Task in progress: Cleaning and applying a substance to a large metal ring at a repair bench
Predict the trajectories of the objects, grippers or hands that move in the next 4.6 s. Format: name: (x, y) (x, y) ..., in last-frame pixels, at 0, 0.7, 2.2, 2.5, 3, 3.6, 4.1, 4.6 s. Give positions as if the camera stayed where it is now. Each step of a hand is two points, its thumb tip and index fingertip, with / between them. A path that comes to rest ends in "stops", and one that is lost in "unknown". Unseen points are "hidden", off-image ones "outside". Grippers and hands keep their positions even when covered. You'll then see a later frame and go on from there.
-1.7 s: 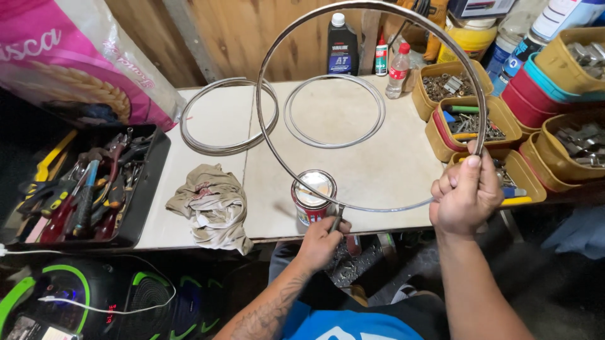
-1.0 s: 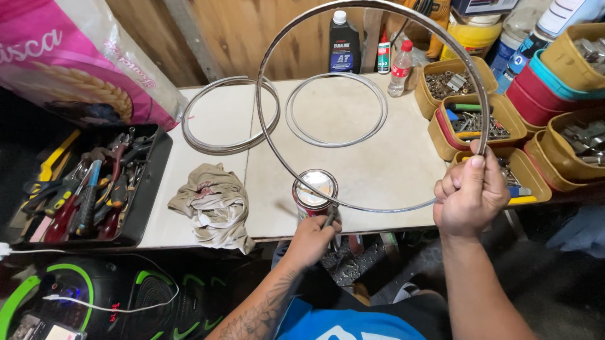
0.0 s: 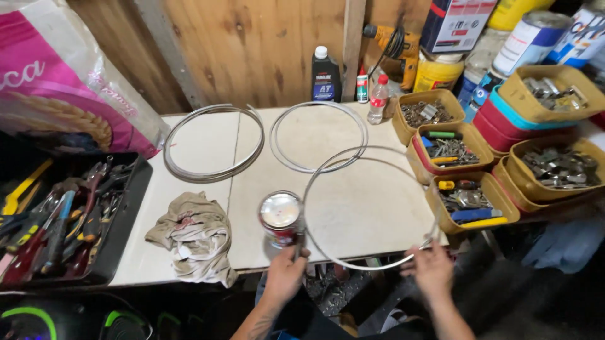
large metal ring: (372, 208) (345, 202) stops
small dark pliers: (298, 248) (315, 214) stops
beige rag: (195, 235) (195, 235) (370, 237) (346, 236) (227, 223) (177, 233) stops
small red tin can: (282, 218) (258, 202) stops
left hand: (302, 260)/(309, 257) (286, 230)/(286, 226) (373, 271)/(360, 220) (340, 236)/(342, 223) (207, 214)/(204, 210) (229, 220)/(206, 208) stops
right hand: (416, 249)/(422, 237) (411, 255)/(411, 246) unknown

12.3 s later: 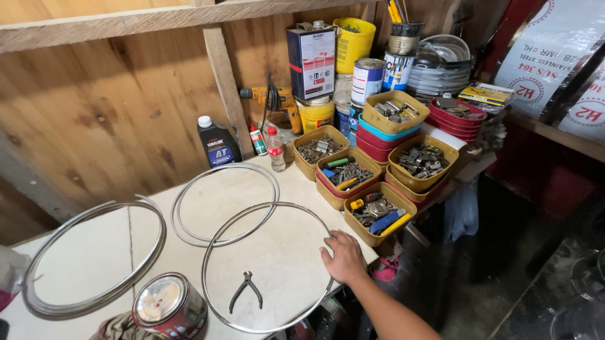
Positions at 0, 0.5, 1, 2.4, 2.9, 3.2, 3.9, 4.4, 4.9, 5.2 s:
large metal ring: (270, 267) (270, 267) (270, 267) (270, 267) (270, 267) (270, 267) (270, 267) (270, 267) (270, 267) (296, 255)
small dark pliers: (247, 290) (247, 290) (245, 277) outside outside outside outside outside (116, 331) (46, 299)
beige rag: hidden outside outside outside outside outside outside outside outside (105, 299)
right hand: (322, 249)/(324, 239) (312, 255)/(322, 223) (323, 266)/(333, 239) (152, 320)/(153, 272) (149, 308)/(150, 289) (150, 305)/(149, 290) (151, 310)/(149, 291) (144, 308)/(138, 285) (300, 236)/(304, 220) (336, 231)/(343, 216)

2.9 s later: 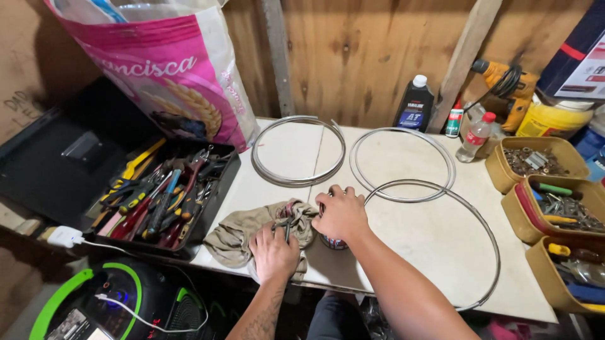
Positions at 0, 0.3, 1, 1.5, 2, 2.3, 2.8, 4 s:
large metal ring: (427, 246) (427, 246) (427, 246) (427, 246) (427, 246) (454, 260) (464, 262) outside
small dark pliers: (285, 229) (286, 228) (286, 229) (286, 229) (281, 219) (275, 173) hidden (275, 166)
beige rag: (255, 234) (255, 234) (255, 234) (255, 234) (254, 240) (291, 193) (342, 231) (314, 199)
left hand: (292, 238)/(282, 235) (291, 237)/(282, 234) (291, 237)/(282, 234) (291, 237)/(282, 234) (286, 231)/(274, 229) (288, 188)/(277, 189) (371, 197)/(359, 191) (296, 167)/(289, 179)
right hand: (316, 220)/(320, 206) (318, 218)/(319, 206) (318, 222)/(319, 207) (315, 218)/(315, 198) (456, 243)/(469, 229) (501, 264)/(519, 254) (522, 280)/(528, 281) outside

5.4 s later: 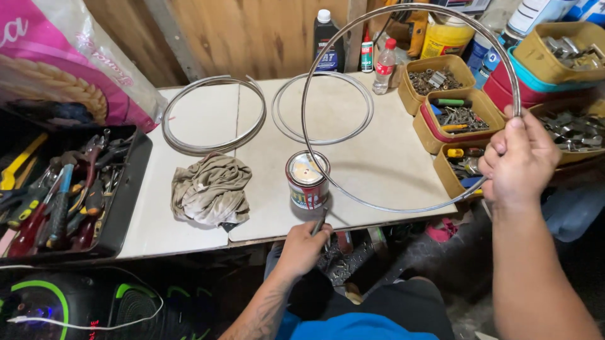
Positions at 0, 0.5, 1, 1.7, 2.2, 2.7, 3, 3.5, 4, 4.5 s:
large metal ring: (411, 108) (415, 101) (413, 96) (408, 96) (390, 99) (382, 93) stops
small dark pliers: (320, 224) (332, 203) (333, 196) (333, 196) (323, 204) (321, 203) (326, 201) (327, 201) (327, 201) (325, 206)
left hand: (327, 228)/(329, 237) (335, 214)/(337, 219) (338, 206)/(335, 218) (337, 208)/(335, 215) (322, 218)/(331, 216) (323, 216)/(332, 213) (326, 214)/(335, 214) (327, 211)/(335, 213) (331, 212)/(332, 219) (326, 218)/(335, 213)
right hand: (513, 120)/(504, 113) (516, 109)/(509, 104) (515, 106)/(505, 104) (515, 104)/(507, 99) (496, 94)/(492, 97) (489, 92)/(484, 80) (490, 92)/(485, 79) (491, 94)/(489, 81) stops

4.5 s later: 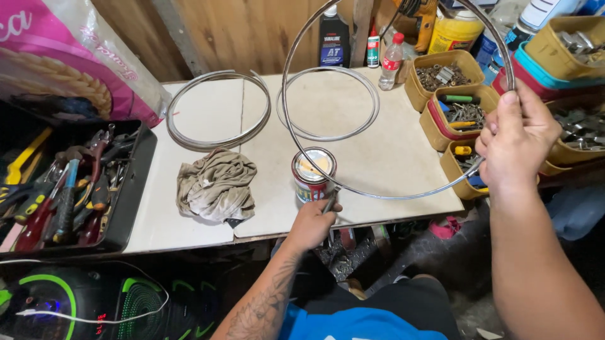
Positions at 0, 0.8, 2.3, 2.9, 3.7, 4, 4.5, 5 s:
left hand: (332, 214)/(341, 209) (337, 208)/(344, 212) (333, 212)/(342, 212) (333, 211)/(339, 214) (335, 210)/(344, 209) (337, 207)/(345, 209) (342, 208)/(341, 215) (332, 217)/(341, 210)
right hand: (508, 92)/(507, 76) (509, 92)/(508, 77) (502, 95)/(503, 74) (502, 95)/(502, 76) (502, 96)/(505, 74) (502, 95)/(503, 75) (503, 95)/(502, 76) (495, 98)/(494, 79)

